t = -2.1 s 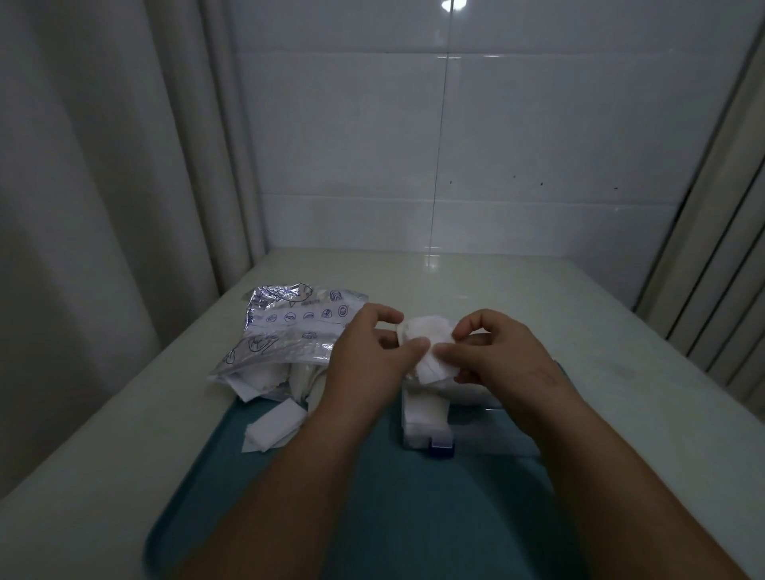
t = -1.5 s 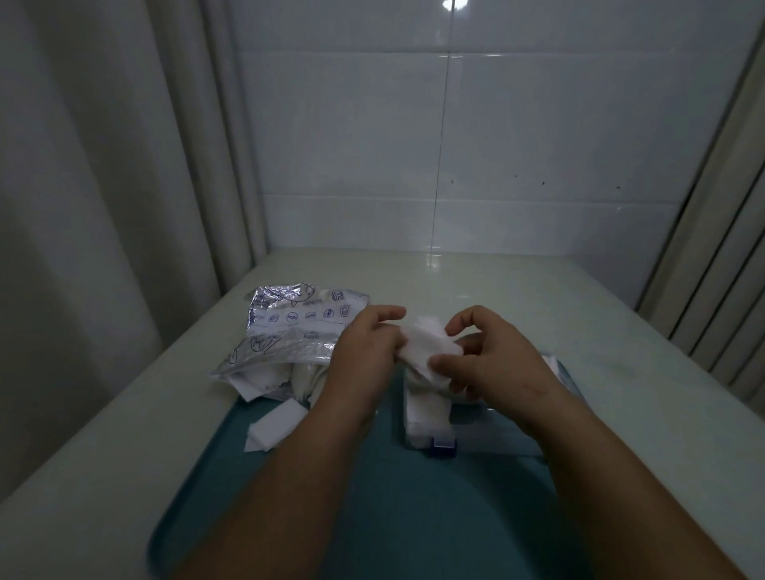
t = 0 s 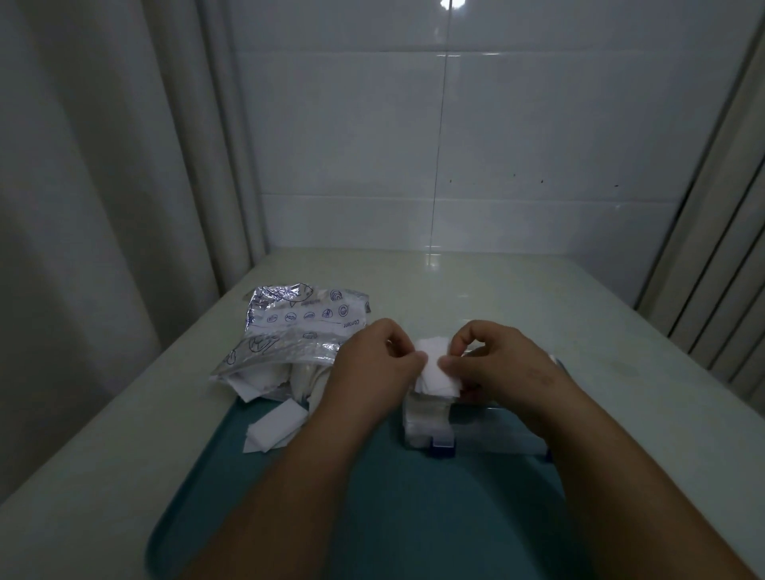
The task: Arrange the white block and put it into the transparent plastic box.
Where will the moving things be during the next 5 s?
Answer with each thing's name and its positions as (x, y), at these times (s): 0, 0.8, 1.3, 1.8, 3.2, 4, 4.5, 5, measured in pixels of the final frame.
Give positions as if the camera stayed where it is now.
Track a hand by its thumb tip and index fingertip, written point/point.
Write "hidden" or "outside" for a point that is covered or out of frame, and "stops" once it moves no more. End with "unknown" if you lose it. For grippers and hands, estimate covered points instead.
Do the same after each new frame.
stack of white cotton pads: (436, 367) (430, 390) (431, 408) (431, 408) (432, 402) (424, 400) stops
bunch of white cotton pads: hidden hidden hidden hidden hidden hidden (338, 393) (324, 399)
left hand: (421, 350)/(412, 351) (413, 385)/(421, 375) (424, 400)/(428, 373) (428, 402)/(419, 379) (420, 394)/(419, 383) (399, 361)/(413, 353) (313, 365)/(329, 363) (277, 404)/(279, 394)
right hand: (439, 360)/(451, 360) (439, 394)/(439, 385) (433, 410)/(434, 391) (436, 421)/(426, 389) (434, 409)/(427, 388) (447, 370)/(433, 372) (421, 358)/(412, 364) (328, 415)/(320, 370)

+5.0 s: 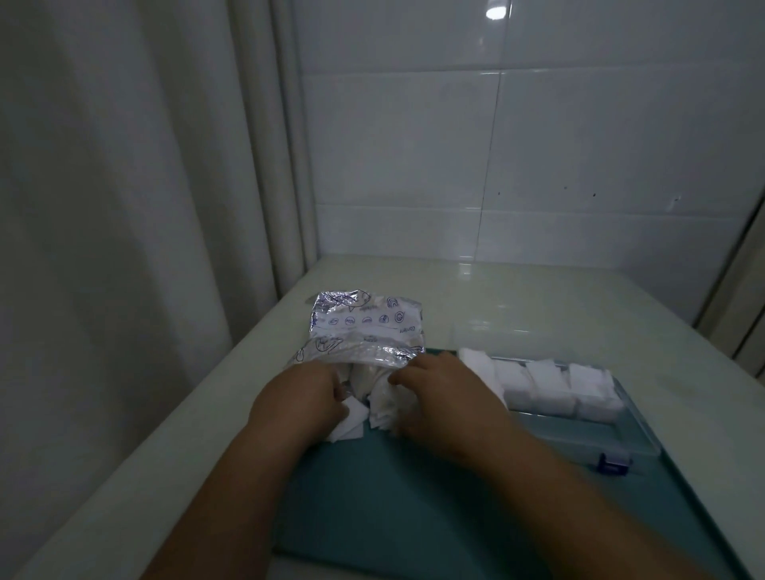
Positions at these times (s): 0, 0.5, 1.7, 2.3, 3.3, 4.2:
stack of white cotton pads: (348, 419) (350, 418) (455, 340) (479, 368) (482, 358) (482, 350)
bunch of white cotton pads: (386, 398) (385, 397) (501, 361) (484, 372) hidden hidden
left hand: (341, 401)/(342, 392) (340, 419)/(331, 407) (433, 338)/(454, 335) (476, 334)/(460, 361) (476, 356)/(471, 357) (468, 340)/(477, 353)
right hand: (390, 414)/(382, 372) (402, 400)/(397, 397) (523, 339)/(512, 348) (502, 345)/(492, 352) (498, 352)/(497, 328) (488, 349)/(507, 344)

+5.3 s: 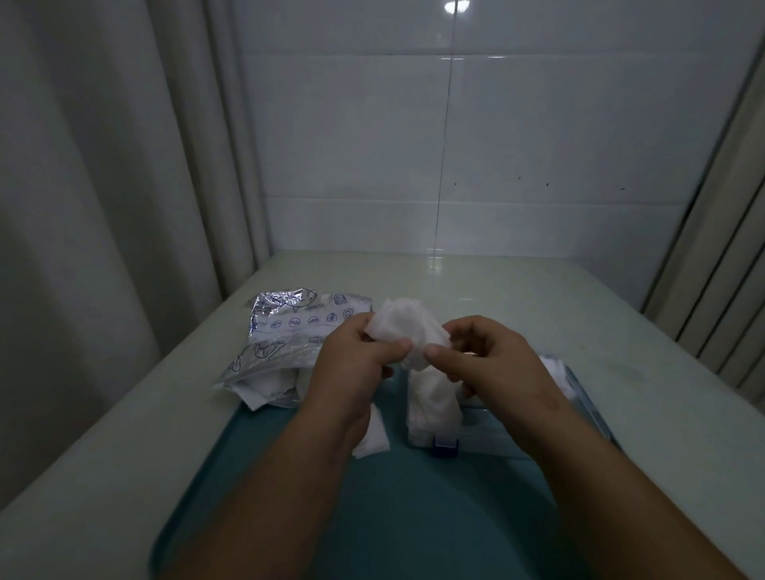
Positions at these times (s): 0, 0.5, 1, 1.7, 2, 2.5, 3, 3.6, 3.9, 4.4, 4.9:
stack of white cotton pads: (408, 331) (418, 335) (418, 348) (401, 352) (398, 350) (389, 357) (416, 374) (415, 363) (416, 366) (421, 369) (398, 349)
left hand: (410, 345)/(405, 322) (413, 347)/(413, 329) (424, 316)/(411, 302) (384, 312)/(390, 315) (356, 295)/(384, 305) (411, 349)/(390, 297) (447, 374)/(448, 312) (447, 369)/(457, 331) (452, 372)/(458, 327) (451, 368)/(460, 339) (404, 355)/(412, 321)
right hand: (427, 343)/(433, 334) (427, 342)/(432, 329) (403, 355)/(419, 342) (400, 367)/(406, 347) (413, 368)/(409, 348) (409, 384)/(408, 308) (401, 424)/(411, 292) (409, 405)/(425, 283) (405, 411)/(413, 289) (402, 420)/(412, 284) (462, 343)/(457, 301)

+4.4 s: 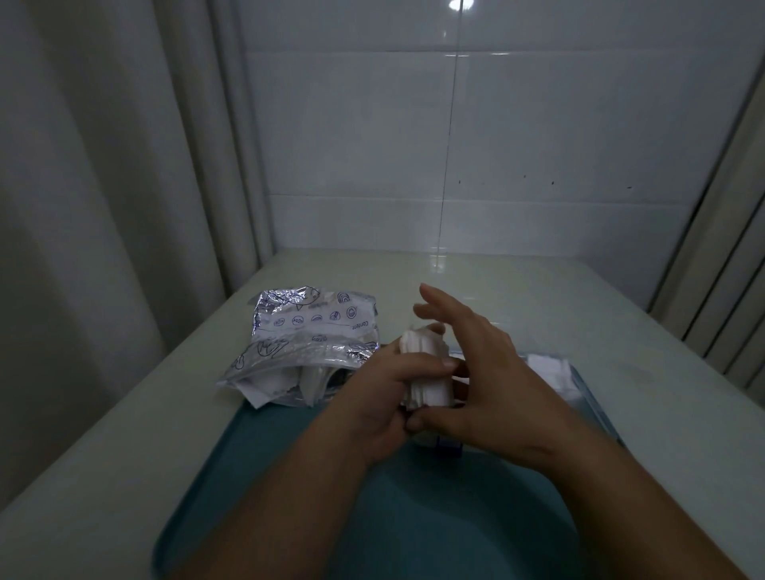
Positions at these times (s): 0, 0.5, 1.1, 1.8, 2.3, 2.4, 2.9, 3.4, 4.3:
stack of white cotton pads: (426, 368) (402, 349) (445, 334) (499, 354) (492, 395) (490, 401) (480, 416) stops
left hand: (456, 368)/(465, 338) (408, 354)/(416, 320) (441, 340)/(407, 306) (482, 342)/(479, 343) (476, 376)/(480, 372) (476, 384)/(479, 377) (468, 396)/(477, 389) (462, 397)/(464, 396) (405, 415)/(380, 373)
right hand: (406, 419)/(417, 282) (467, 342)/(463, 300) (464, 333)/(477, 322) (501, 351)/(505, 352) (497, 395)/(504, 394) (493, 401)/(497, 398) (476, 421)/(477, 417) (481, 413)/(472, 390) (473, 355)/(463, 357)

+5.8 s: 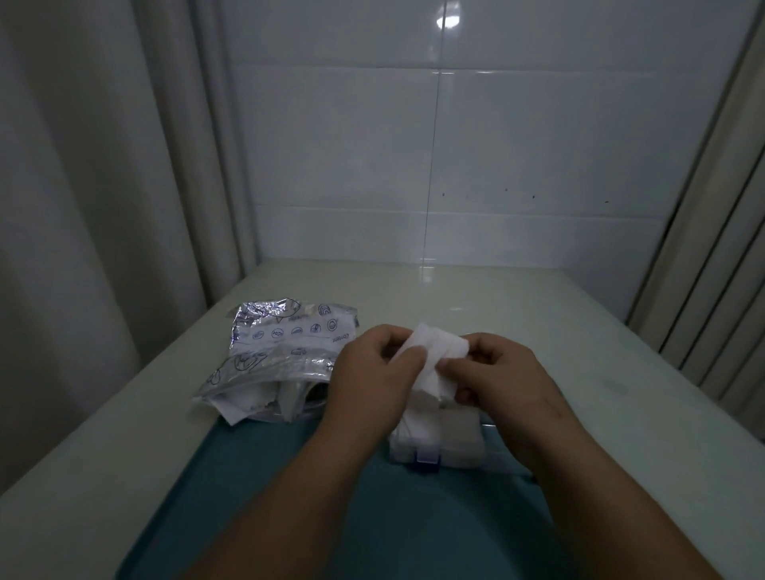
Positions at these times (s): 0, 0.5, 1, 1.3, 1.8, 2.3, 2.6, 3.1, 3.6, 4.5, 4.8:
stack of white cotton pads: (432, 359) (432, 362) (438, 357) (439, 355) (432, 355) (459, 360) (467, 389) (465, 416) (461, 427) stops
left hand: (418, 349)/(425, 340) (405, 349)/(410, 335) (398, 348)/(398, 338) (395, 357)/(405, 339) (418, 357)/(414, 348) (432, 354)/(418, 347) (447, 379)/(452, 374) (456, 392)/(459, 373) (451, 407)/(452, 389) stops
right hand: (441, 363)/(438, 352) (450, 358)/(445, 350) (455, 353)/(451, 347) (458, 353)/(451, 347) (442, 352)/(437, 330) (465, 357)/(476, 359) (467, 383)/(475, 383) (468, 414)/(477, 413) (456, 427)/(462, 421) (462, 430)/(464, 410) (462, 425)/(464, 411)

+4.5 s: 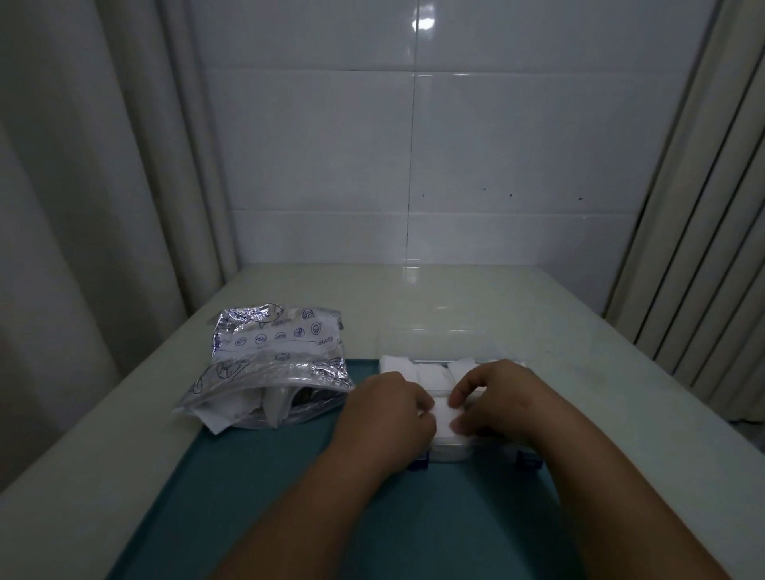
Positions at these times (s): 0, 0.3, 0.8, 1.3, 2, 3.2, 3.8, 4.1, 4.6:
bunch of white cotton pads: (277, 404) (277, 404) (277, 404) (277, 404) (277, 404) (277, 404) (277, 404) (279, 394) (335, 402)
left hand: (434, 404)/(435, 386) (434, 401)/(435, 384) (434, 395)/(433, 376) (420, 402)/(423, 379) (418, 406)/(422, 389) (409, 379)/(404, 366) (329, 428)/(305, 398) (328, 426)/(302, 394) (326, 396)/(323, 394)
right hand: (447, 426)/(448, 406) (447, 422)/(448, 408) (444, 425)/(444, 405) (447, 426)/(443, 408) (446, 427)/(443, 409) (434, 375)/(434, 382) (427, 380)/(428, 389) (426, 381)/(428, 389) (436, 372)/(433, 383)

